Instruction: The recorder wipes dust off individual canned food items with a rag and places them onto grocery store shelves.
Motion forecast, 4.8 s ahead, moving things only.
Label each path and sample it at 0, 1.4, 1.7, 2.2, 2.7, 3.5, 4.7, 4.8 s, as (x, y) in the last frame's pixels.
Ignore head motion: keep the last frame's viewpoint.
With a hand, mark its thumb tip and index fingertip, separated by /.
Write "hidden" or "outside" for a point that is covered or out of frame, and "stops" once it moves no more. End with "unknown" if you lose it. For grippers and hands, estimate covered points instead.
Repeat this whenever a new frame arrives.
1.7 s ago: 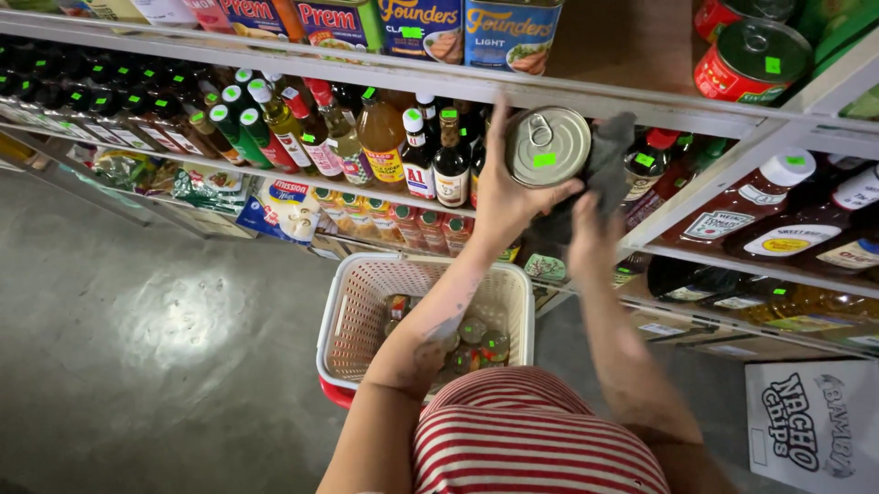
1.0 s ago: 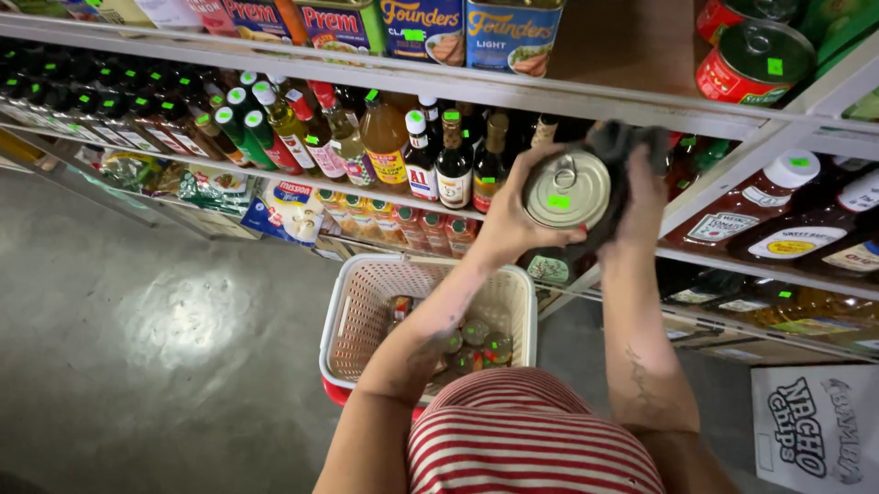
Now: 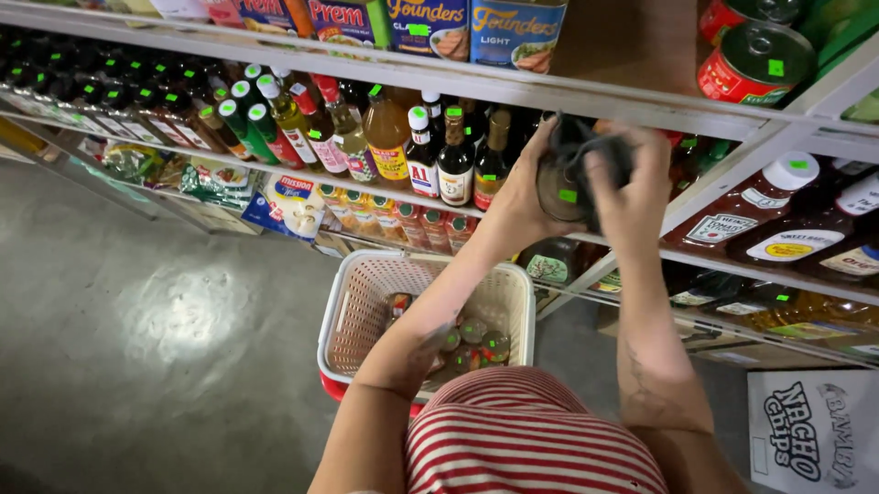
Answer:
dark gray rag: (599, 162) (557, 201) (589, 175) (591, 181) (552, 189) (582, 242) (603, 149) (609, 163)
red-label pull-tab can: (563, 185) (552, 162) (562, 185) (555, 168) (560, 162) (575, 183) (557, 168) (571, 182)
left hand: (588, 232)/(541, 116) (573, 194)/(517, 120) (575, 214)/(542, 127) (569, 206)/(522, 121) (564, 208)/(518, 120) (593, 239)/(568, 134) (586, 208)/(533, 129) (596, 234)/(553, 133)
right hand: (591, 148)/(625, 116) (562, 204)/(566, 201) (586, 156)/(594, 163) (580, 176)/(590, 171) (548, 186)/(556, 181) (639, 160)/(618, 134) (606, 154)/(603, 132) (622, 137)/(592, 134)

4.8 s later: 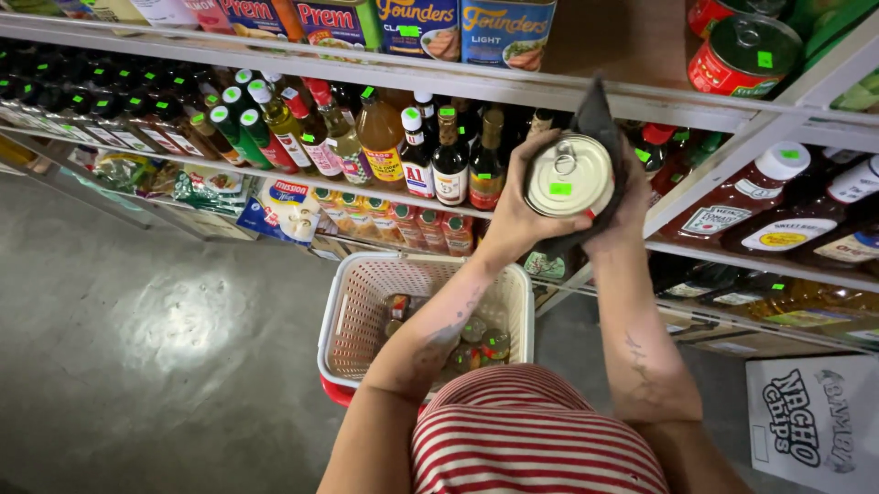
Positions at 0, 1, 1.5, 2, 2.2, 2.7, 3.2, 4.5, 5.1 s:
dark gray rag: (604, 158) (605, 177) (575, 159) (585, 231) (591, 227) (584, 211) (569, 173) (625, 151) (704, 124)
red-label pull-tab can: (567, 177) (545, 168) (532, 161) (572, 178) (575, 167) (557, 151) (555, 181) (580, 159) (665, 77)
left hand: (593, 228)/(549, 129) (565, 211)/(499, 109) (571, 195)/(475, 122) (598, 230)/(552, 129) (599, 222)/(563, 121) (582, 205)/(530, 98) (566, 217)/(541, 117) (604, 198)/(541, 119) (660, 138)/(638, 20)
right hand: (617, 131)/(587, 130) (595, 167)/(608, 160) (569, 193)/(589, 134) (645, 127)/(603, 114) (663, 136)/(607, 114) (610, 160)/(618, 153) (562, 177)/(569, 170) (634, 155)/(624, 129) (692, 65)/(720, 54)

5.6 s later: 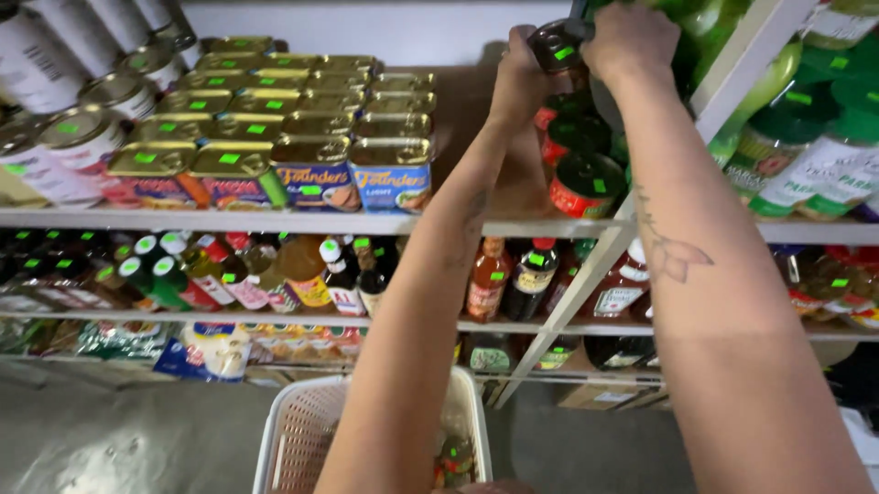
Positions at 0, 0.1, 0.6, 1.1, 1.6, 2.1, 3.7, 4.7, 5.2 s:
dark gray rag: (602, 89) (600, 99) (593, 133) (599, 138) (592, 140) (595, 149) (418, 437) (374, 349) (391, 330)
red-label pull-tab can: (559, 48) (566, 54) (571, 84) (574, 88) (572, 87) (578, 84) hidden hidden hidden
red-label pull-tab can: hidden hidden hidden hidden hidden hidden (404, 435) (330, 340) (388, 295)
left hand: (567, 77)/(538, 35) (552, 73)/(543, 36) (566, 106)/(541, 57) (579, 84)/(568, 84) (577, 82)/(569, 77) (577, 57)/(566, 57) (402, 433)/(408, 445) (294, 337)/(330, 324) (347, 277)/(391, 270)
right hand: (590, 50)/(604, 36) (595, 57)/(601, 47) (602, 97)/(593, 79) (609, 100)/(591, 82) (597, 106)/(594, 107) (600, 100)/(605, 73) (404, 428)/(411, 413) (375, 357)/(373, 327) (400, 360)/(373, 340)

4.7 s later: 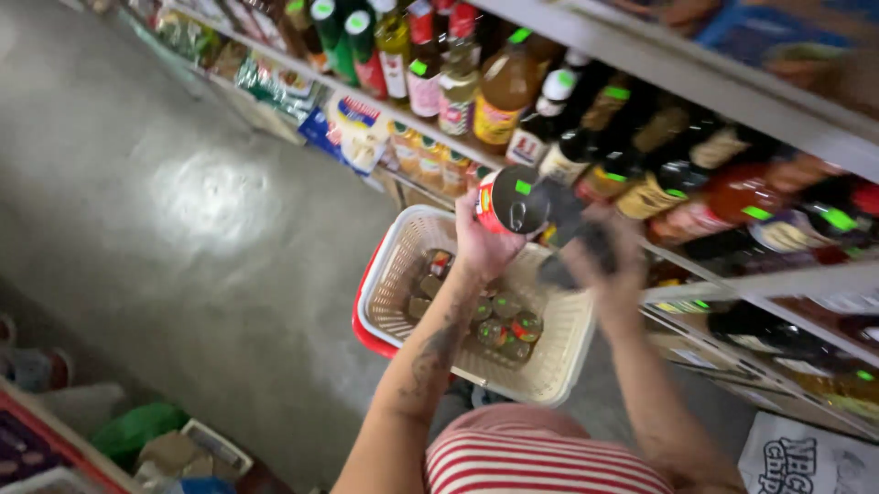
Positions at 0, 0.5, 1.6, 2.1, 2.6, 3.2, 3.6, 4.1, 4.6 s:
dark gray rag: (574, 236) (624, 229) (821, 229) (807, 232) (716, 207) (845, 227) (714, 231) (803, 239) (810, 211)
red-label pull-tab can: (510, 202) (621, 182) (709, 215) (738, 223) (693, 199) (728, 236) (718, 208) (725, 209) (749, 235)
left hand: (475, 182)/(514, 184) (592, 141)/(633, 152) (669, 180)/(710, 176) (739, 269)/(735, 164) (722, 189)/(732, 184) (717, 297)/(727, 148) (715, 264)/(682, 110) (744, 248)/(711, 149) (776, 248)/(745, 205)
right hand: (575, 246)/(581, 212) (611, 265)/(604, 232) (852, 259)/(857, 217) (811, 232)/(825, 226) (729, 247)/(768, 201) (836, 208)/outside (735, 254)/(741, 234) (833, 240)/(858, 221) (849, 259)/(825, 204)

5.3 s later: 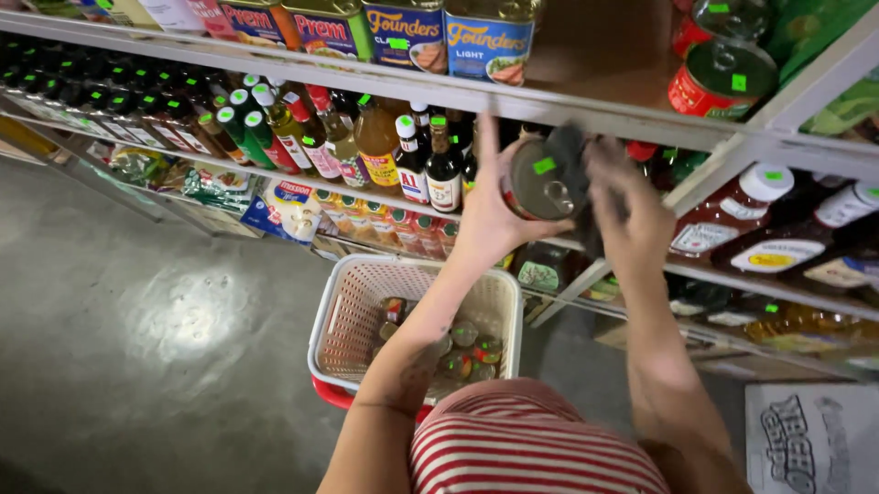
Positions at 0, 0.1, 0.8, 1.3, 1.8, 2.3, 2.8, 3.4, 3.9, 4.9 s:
dark gray rag: (577, 176) (587, 148) (597, 242) (561, 203) (622, 159) (640, 129) outside outside (764, 34) outside
red-label pull-tab can: (541, 181) (555, 180) (574, 182) (573, 127) (581, 143) (581, 125) outside outside outside outside
left hand: (577, 229)/(492, 113) (578, 222)/(525, 123) (581, 241)/(563, 137) (556, 157)/(556, 135) (604, 200)/(556, 102) (599, 179)/(551, 83) (736, 13)/outside outside (736, 15)/outside (700, 31)/outside
right hand: (591, 192)/(590, 174) (602, 172)/(597, 148) (619, 146)/(610, 152) (594, 176)/(587, 147) (592, 142)/(628, 105) (568, 152)/(632, 102) outside outside outside/(787, 8) outside

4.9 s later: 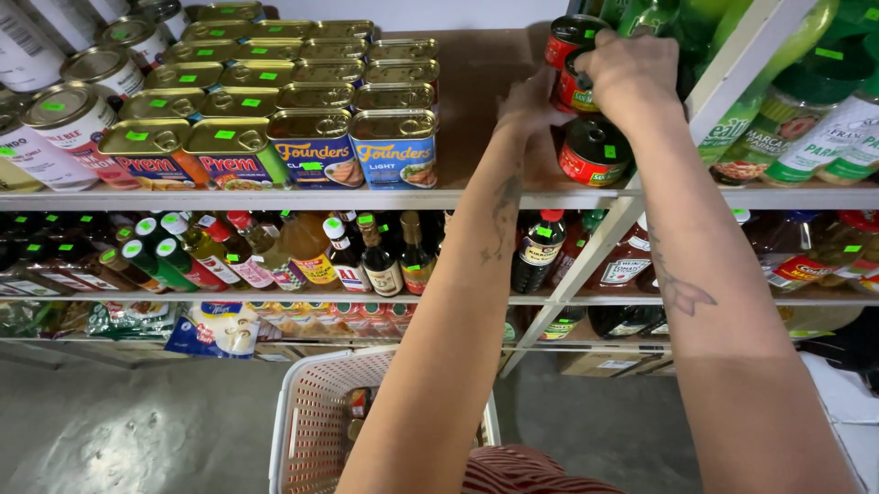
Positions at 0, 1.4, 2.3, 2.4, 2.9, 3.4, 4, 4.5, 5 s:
dark gray rag: (585, 77) (463, 341) (427, 411) (429, 415) (427, 372) (374, 254) (379, 280) (483, 211) (502, 257)
red-label pull-tab can: (577, 85) hidden hidden hidden hidden hidden (596, 96) stops
red-label pull-tab can: hidden hidden (404, 409) (400, 411) (360, 377) (385, 300) (434, 280) (480, 262) (465, 271)
left hand: (570, 117)/(561, 79) (440, 299)/(447, 286) (413, 418)/(398, 428) (412, 422)/(396, 430) (387, 397)/(341, 363) (407, 320)/(360, 268) (434, 300)/(405, 237) (473, 268)/(459, 224) (512, 320)/(445, 225)
right hand: (608, 88)/(574, 74) (449, 349)/(459, 330) (419, 414)/(429, 399) (421, 415)/(428, 403) (422, 344)/(425, 352) (381, 279)/(380, 250) (437, 336)/(408, 251) (502, 213)/(509, 193) (506, 236)/(511, 219)

